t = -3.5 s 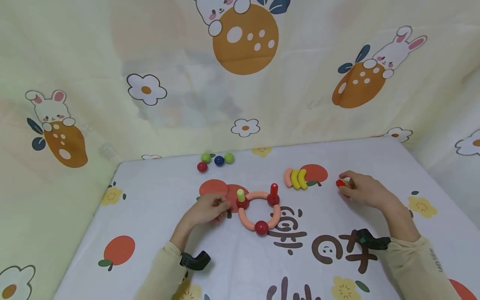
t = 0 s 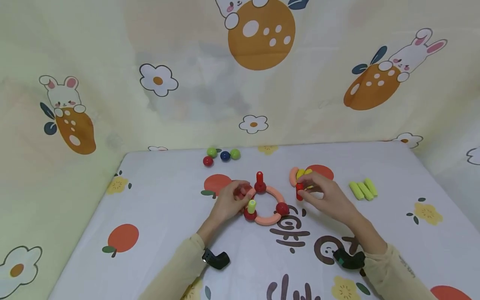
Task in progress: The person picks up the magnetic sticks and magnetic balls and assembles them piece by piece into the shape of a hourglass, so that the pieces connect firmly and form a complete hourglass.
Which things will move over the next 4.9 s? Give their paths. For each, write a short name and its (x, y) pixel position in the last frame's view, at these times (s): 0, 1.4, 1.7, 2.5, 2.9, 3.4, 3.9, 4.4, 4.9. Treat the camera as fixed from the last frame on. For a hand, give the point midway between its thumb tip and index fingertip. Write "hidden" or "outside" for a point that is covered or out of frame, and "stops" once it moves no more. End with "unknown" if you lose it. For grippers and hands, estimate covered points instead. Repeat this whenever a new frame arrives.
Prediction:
red magnetic stick: (299, 192) (284, 205) stops
left hand: (258, 190) (262, 192) (262, 192) (261, 192) (250, 180) (221, 160) (218, 159) stops
right hand: (303, 188) (289, 204) (291, 205) (290, 211) stops

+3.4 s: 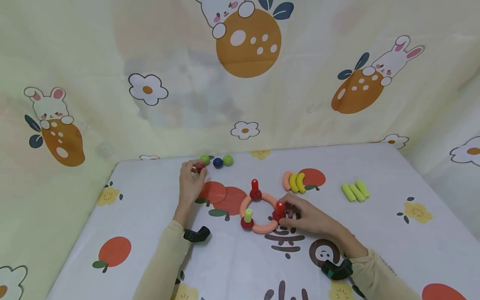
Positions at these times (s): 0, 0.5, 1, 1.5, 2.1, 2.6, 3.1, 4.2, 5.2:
red magnetic ball: (199, 167) (201, 169) (200, 168) (199, 169) (204, 162) (224, 162) (248, 173) (277, 199) (277, 200)
left hand: (213, 166) (211, 165) (211, 167) (209, 166) (214, 160) (234, 160) (258, 172) (285, 199) (272, 193)

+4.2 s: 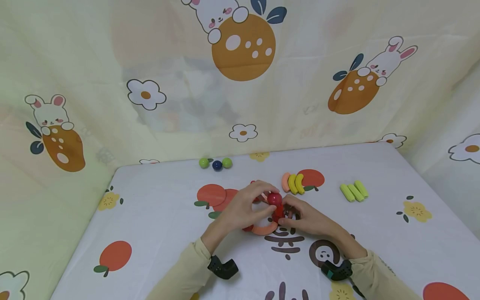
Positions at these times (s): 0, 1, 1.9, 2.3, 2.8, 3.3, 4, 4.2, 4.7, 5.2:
red magnetic ball: (275, 200) (276, 201) (273, 200) (268, 200) (261, 204) stops
light green magnetic stick: hidden (248, 217) (253, 215) (254, 215) (254, 214) (253, 215) (253, 215) (253, 215) (253, 217) (258, 217)
left hand: (283, 199) (270, 194) (259, 217) (261, 217) (261, 217) (258, 213) (260, 185) (262, 190) (259, 190) (255, 194)

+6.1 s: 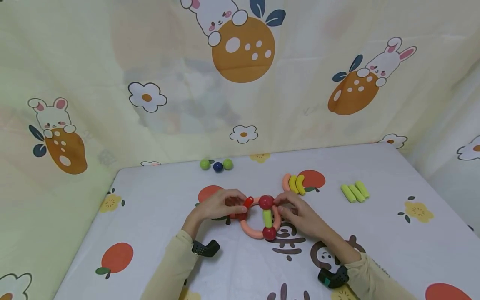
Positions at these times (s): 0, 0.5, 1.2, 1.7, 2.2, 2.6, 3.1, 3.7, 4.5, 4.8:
red magnetic stick: (247, 204) (248, 207) (252, 211) (251, 212) (251, 213) (254, 219) stops
left hand: (254, 205) (255, 210) (257, 214) (256, 215) (257, 216) (258, 214) (258, 202) stops
right hand: (282, 204) (280, 217) (276, 215) (274, 216) (275, 218) (277, 216) (277, 216) (308, 187) (344, 174) (355, 173)

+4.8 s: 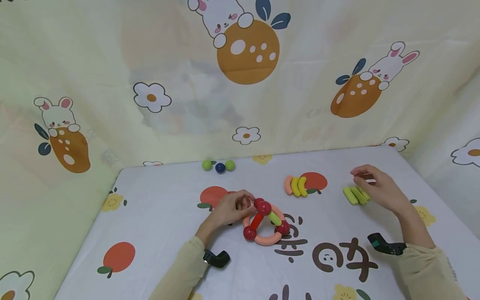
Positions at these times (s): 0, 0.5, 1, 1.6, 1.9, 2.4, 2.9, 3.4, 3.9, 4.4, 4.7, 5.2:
light green magnetic stick: (365, 193) (365, 193) (363, 190) (366, 186) (360, 174) (316, 181) (281, 190) (262, 195) (254, 197) stops
right hand: (357, 175) (363, 181) (364, 186) (367, 183) (360, 171) (319, 175) (286, 185) (267, 189) (257, 193) (260, 191) (261, 193) (275, 189)

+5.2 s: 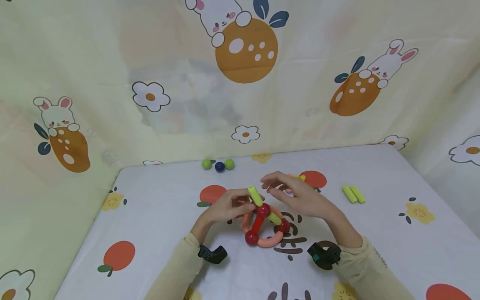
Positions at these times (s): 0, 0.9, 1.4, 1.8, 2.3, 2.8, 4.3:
light green magnetic stick: (358, 194) (358, 194) (358, 194) (358, 194) (358, 194) (360, 194) (321, 175)
right hand: (274, 188) (328, 166) (344, 171) (353, 180) (356, 187) (359, 187) (324, 168)

